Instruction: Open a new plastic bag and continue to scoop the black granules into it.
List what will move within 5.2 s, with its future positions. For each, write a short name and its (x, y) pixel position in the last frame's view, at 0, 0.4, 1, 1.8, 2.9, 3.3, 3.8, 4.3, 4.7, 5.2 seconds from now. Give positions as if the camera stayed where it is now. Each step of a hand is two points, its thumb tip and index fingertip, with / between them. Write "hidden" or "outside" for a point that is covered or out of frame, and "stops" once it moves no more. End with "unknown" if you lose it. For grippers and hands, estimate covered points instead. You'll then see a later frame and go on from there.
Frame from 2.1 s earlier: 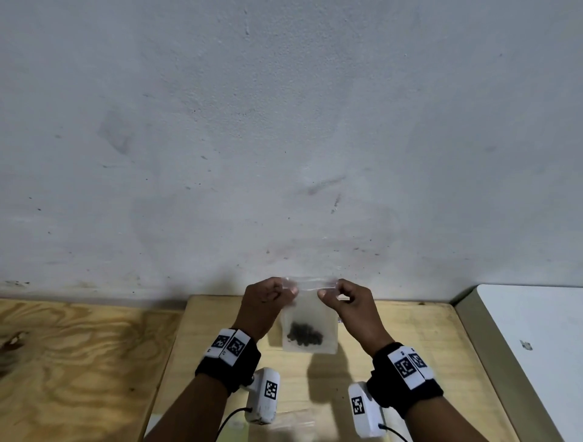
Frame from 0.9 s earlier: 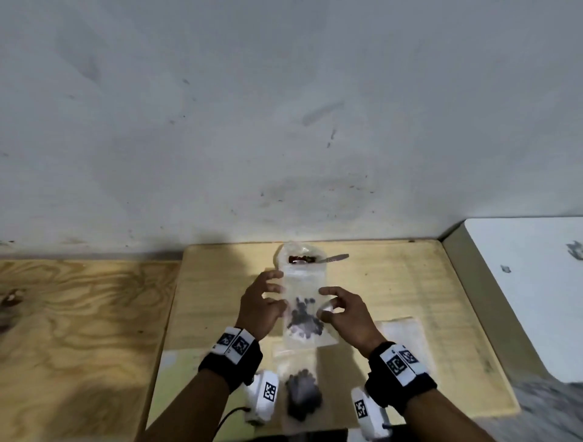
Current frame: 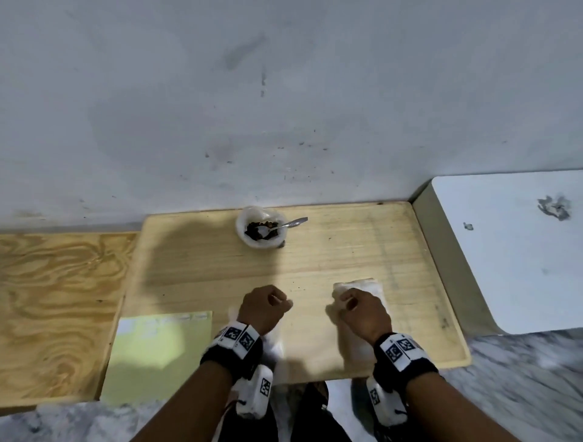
clear plastic zip bag: (363, 305) (366, 318) (362, 311) (249, 234) (250, 228) (243, 224) (247, 227) (233, 228) (239, 231) (243, 227)
left hand: (290, 302)/(285, 304) (357, 311)/(353, 311) (343, 292)/(345, 289) (250, 215)/(241, 228) (245, 213)/(237, 233) (264, 241)/(253, 221) (256, 255)/(247, 203) (247, 243)/(233, 216) (250, 241)/(239, 224) (253, 238)/(247, 230)
right hand: (340, 311)/(339, 300) (371, 318)/(389, 302) (380, 307)/(385, 310) (248, 250)/(251, 242) (269, 215)/(271, 213) (266, 232)/(256, 231) (240, 242)/(251, 227) (272, 214)/(277, 208) (293, 224)/(296, 227) (292, 214)/(298, 216)

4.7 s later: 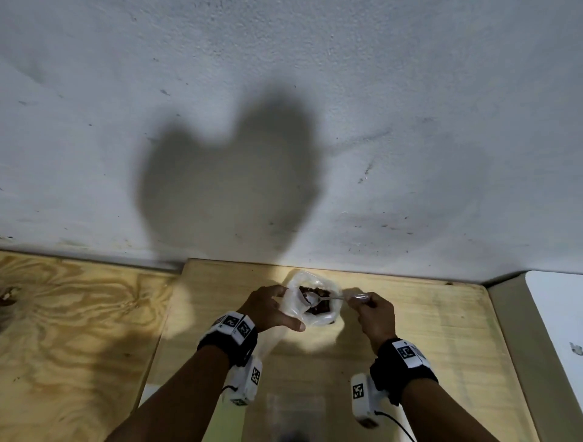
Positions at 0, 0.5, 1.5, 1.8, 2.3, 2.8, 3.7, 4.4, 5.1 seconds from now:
metal spoon: (334, 298) (342, 295) (339, 303) (347, 303) (343, 315) (356, 303) (330, 307) (347, 296) (346, 297)
left hand: (305, 328)/(289, 292) (309, 326)/(298, 305) (302, 325)/(287, 292) (300, 329)/(289, 288) (301, 332)/(290, 293) (305, 324)/(291, 285) (307, 329)/(296, 287) (301, 328)/(290, 284) (305, 324)/(291, 285)
right hand: (349, 301)/(354, 307) (353, 296)/(363, 303) (354, 310)/(361, 312) (370, 310)/(376, 318) (357, 321)/(371, 333) (373, 306)/(382, 315) (335, 312)/(345, 320) (370, 302)/(378, 306) (354, 304)/(366, 310)

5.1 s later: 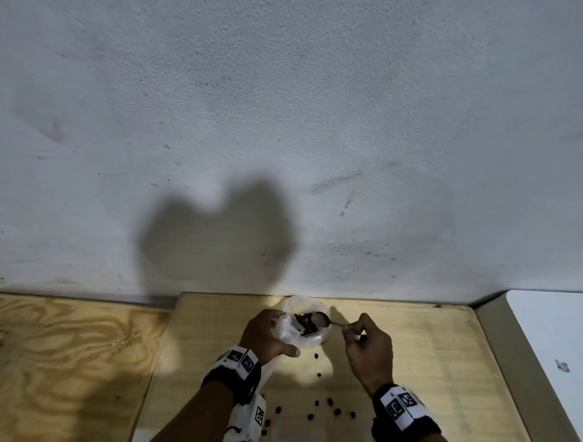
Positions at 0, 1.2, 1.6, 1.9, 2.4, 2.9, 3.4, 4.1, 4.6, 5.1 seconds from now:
clear plastic zip bag: (286, 332) (284, 331) (285, 329) (285, 328) (282, 329) (287, 334) (294, 332) (301, 339) (299, 362) outside
metal spoon: (338, 324) (336, 321) (311, 312) (330, 295) (324, 316) (330, 318) stops
left hand: (299, 354)/(284, 314) (295, 355)/(283, 314) (296, 353)/(283, 314) (298, 351)/(284, 313) (295, 353)/(277, 309) (306, 366)/(290, 310) (266, 307)/(271, 307) (284, 305)/(285, 319) (278, 327)/(275, 322) outside
right hand: (346, 331)/(357, 337) (359, 328)/(372, 333) (320, 311)/(333, 311) (341, 286)/(350, 287) (344, 315)/(347, 305) (291, 339)/(298, 349) (311, 315)/(314, 293) (322, 311)/(330, 321) (317, 391)/(318, 367) outside

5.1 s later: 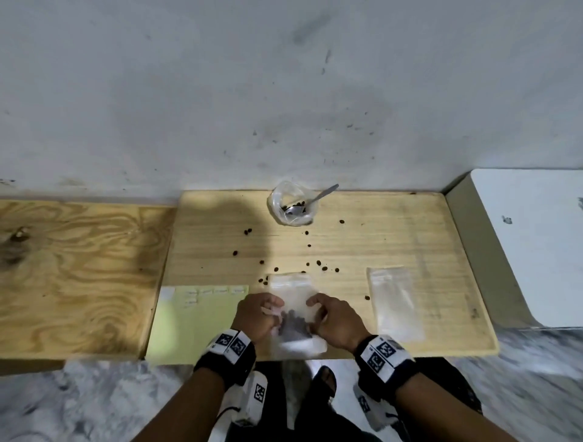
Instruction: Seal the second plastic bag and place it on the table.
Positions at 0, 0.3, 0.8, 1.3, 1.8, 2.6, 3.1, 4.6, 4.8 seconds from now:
clear plastic zip bag: (395, 303) (395, 303) (395, 303) (396, 301) (351, 250) (281, 199) (296, 194) (282, 202) (281, 201)
left hand: (276, 323)/(284, 310) (278, 325)/(281, 320) (392, 304)/(385, 302) (390, 302)/(386, 295) (332, 243)/(347, 245) (268, 200)/(265, 218) (310, 199)/(298, 179) (295, 214)/(285, 201) (295, 212)/(283, 202)
right hand: (311, 327)/(306, 306) (304, 333)/(302, 310) (396, 311)/(420, 299) (413, 305)/(420, 298) (374, 257)/(375, 252) (289, 195)/(290, 195) (306, 208)/(294, 200) (320, 195)/(322, 198) (325, 193)/(328, 193)

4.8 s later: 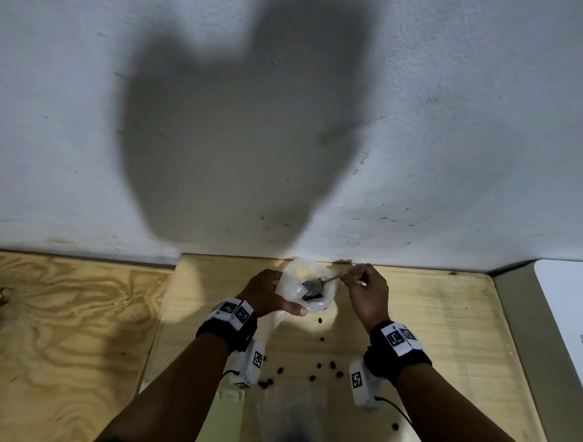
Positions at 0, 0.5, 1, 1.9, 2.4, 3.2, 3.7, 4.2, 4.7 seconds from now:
clear plastic zip bag: (290, 291) (290, 301) (293, 302) (289, 295) (295, 301) (289, 297) (289, 298) (287, 295) (296, 302)
metal spoon: (332, 279) (340, 290) (337, 293) (335, 273) (335, 294) (343, 287) (329, 283) (344, 283) (332, 302)
left hand: (306, 313)/(292, 288) (306, 330)/(292, 280) (310, 327)/(292, 277) (307, 317)/(283, 275) (314, 327)/(293, 277) (307, 321)/(284, 273) (307, 318)/(281, 272) (309, 317)/(281, 278) (314, 327)/(294, 278)
right hand: (345, 277)/(349, 280) (351, 292)/(357, 299) (343, 300)/(347, 302) (347, 275)/(356, 283) (344, 297)/(350, 302) (356, 293)/(365, 298) (338, 282)/(356, 290) (352, 284)/(361, 289) (337, 305)/(347, 315)

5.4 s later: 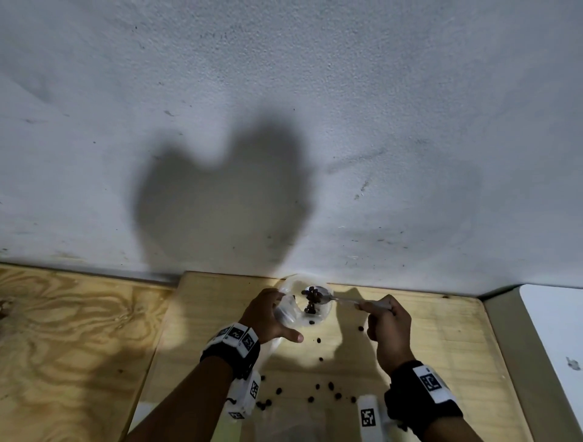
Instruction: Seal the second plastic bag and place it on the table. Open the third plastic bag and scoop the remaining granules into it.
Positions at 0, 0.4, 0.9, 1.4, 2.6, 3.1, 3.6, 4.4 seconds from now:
clear plastic zip bag: (288, 313) (292, 313) (290, 314) (291, 330) (304, 322) (296, 346) outside outside
metal spoon: (348, 300) (321, 293) (336, 299) (336, 305) stops
left hand: (303, 336)/(281, 288) (308, 335)/(285, 290) (310, 340)/(285, 295) (312, 360)/(292, 301) (295, 287)/(292, 300) (279, 301)/(282, 308) outside/(264, 426) outside
right hand: (363, 307)/(370, 309) (327, 293)/(343, 296) (352, 297)/(353, 297) (302, 324)/(299, 325) (322, 293)/(326, 300) (315, 351)/(326, 337) outside outside

